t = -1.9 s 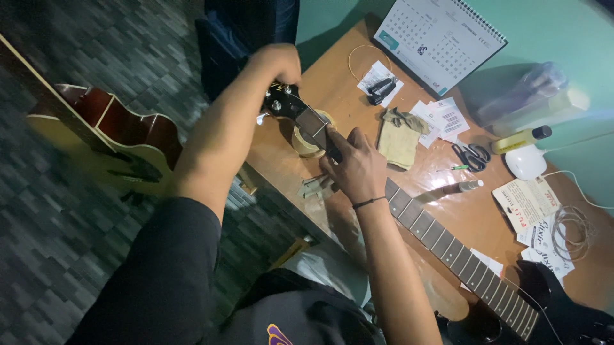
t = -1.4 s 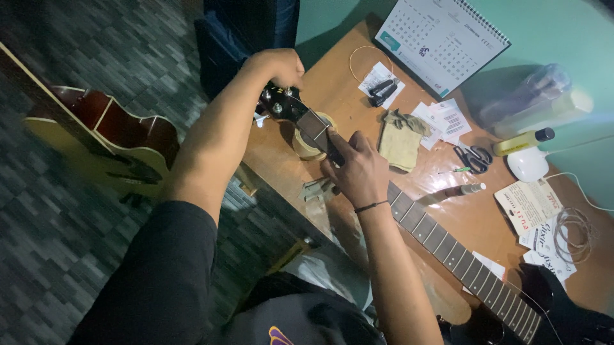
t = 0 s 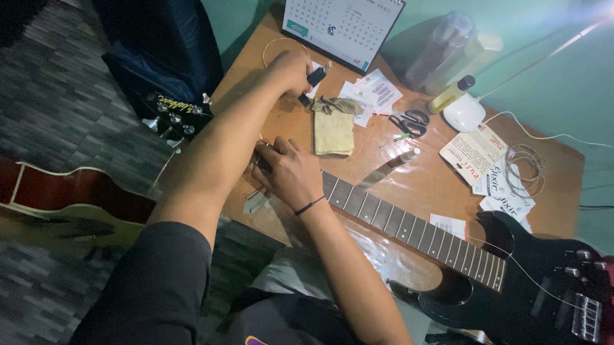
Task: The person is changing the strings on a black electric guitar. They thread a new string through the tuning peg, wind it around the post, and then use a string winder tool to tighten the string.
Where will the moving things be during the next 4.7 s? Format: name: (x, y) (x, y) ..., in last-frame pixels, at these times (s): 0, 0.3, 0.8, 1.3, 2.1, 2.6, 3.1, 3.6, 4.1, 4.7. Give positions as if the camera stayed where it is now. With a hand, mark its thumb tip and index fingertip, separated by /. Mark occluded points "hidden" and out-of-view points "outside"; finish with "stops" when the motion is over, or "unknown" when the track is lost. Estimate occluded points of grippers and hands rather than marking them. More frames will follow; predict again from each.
black string winder: (314, 80) (268, 42) (179, 59) (189, 64) (204, 61) (197, 57) (264, 87) (261, 95) stops
thin metal guitar string: (261, 141) (237, 130) stops
left hand: (311, 92)/(305, 89) (278, 50)/(274, 47) (201, 80)/(189, 62) (212, 94)/(200, 84) (217, 91)/(212, 82) (220, 84)/(207, 67) (271, 104)/(260, 87) (205, 88)/(210, 94) (224, 100)/(192, 102) (212, 94)/(219, 108)

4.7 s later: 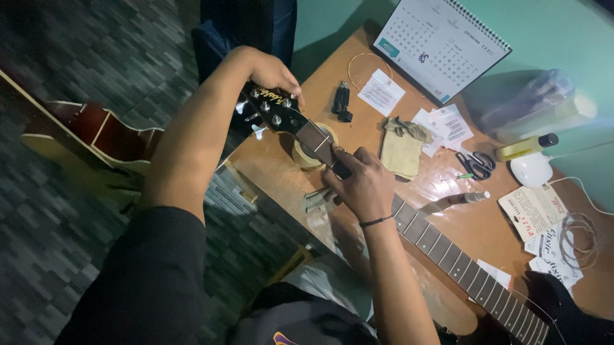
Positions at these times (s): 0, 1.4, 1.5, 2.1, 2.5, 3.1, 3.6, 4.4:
left hand: (303, 91)/(302, 105) (301, 97)/(286, 91) (300, 97)/(289, 87) (306, 100)/(305, 101) (317, 87)/(290, 101) (301, 83)/(290, 95) (301, 98)/(291, 97) (302, 95)/(298, 97)

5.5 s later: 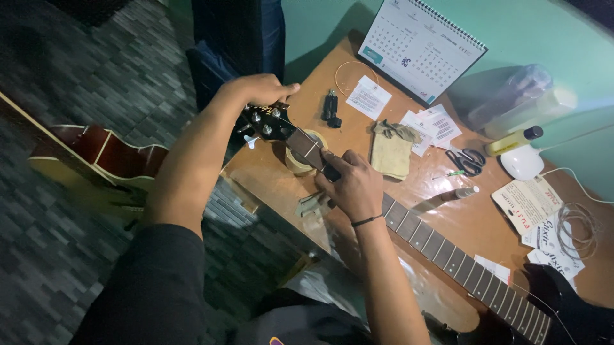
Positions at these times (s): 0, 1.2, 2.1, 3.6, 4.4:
left hand: (298, 84)/(282, 112) (295, 86)/(278, 110) (293, 110)/(291, 100) (290, 105)/(291, 106) (287, 103)/(291, 112)

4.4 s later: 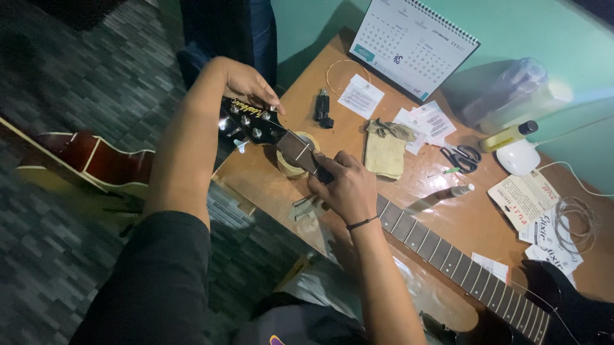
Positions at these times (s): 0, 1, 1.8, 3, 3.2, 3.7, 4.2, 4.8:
left hand: (277, 104)/(282, 113) (288, 112)/(262, 106) (284, 113)/(278, 109) (286, 100)/(282, 104) (275, 102)/(282, 105) (281, 113)/(277, 111) (283, 113)/(281, 116) (287, 105)/(279, 109)

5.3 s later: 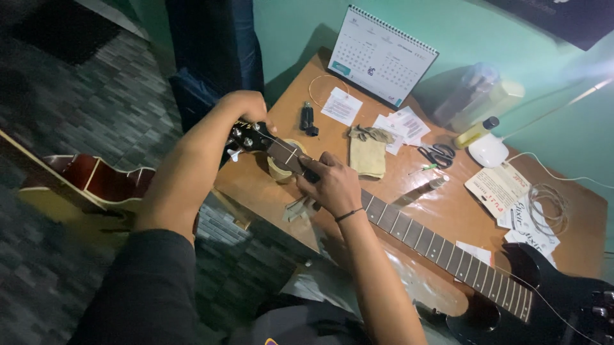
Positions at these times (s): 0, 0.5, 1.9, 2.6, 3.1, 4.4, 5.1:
left hand: (274, 130)/(262, 123) (265, 117)/(259, 120) (274, 121)/(266, 119) (275, 130)/(268, 124) (275, 122)/(273, 123) (274, 119)/(265, 117) (258, 128)/(257, 123)
right hand: (295, 177)/(303, 165) (296, 176)/(303, 163) (302, 169)/(305, 167) stops

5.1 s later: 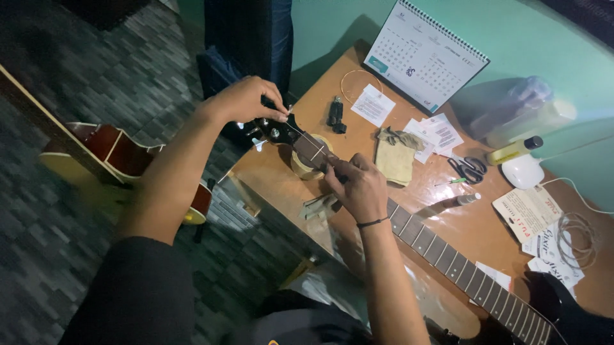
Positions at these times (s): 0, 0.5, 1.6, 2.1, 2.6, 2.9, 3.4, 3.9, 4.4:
left hand: (285, 120)/(285, 115) (282, 115)/(280, 116) (320, 159)/(300, 133) (327, 167)/(311, 141) (327, 180)/(315, 141) (319, 173)/(317, 141) (326, 172)/(318, 141) (318, 173)/(317, 141) (320, 172)/(317, 139)
right hand: (329, 165)/(331, 164) (330, 164)/(330, 162) (334, 167)/(333, 161) (339, 163)/(335, 156) (336, 165)/(336, 162) (339, 170)/(337, 163) (290, 102)/(293, 108) (279, 105)/(289, 113) (294, 113)/(291, 115)

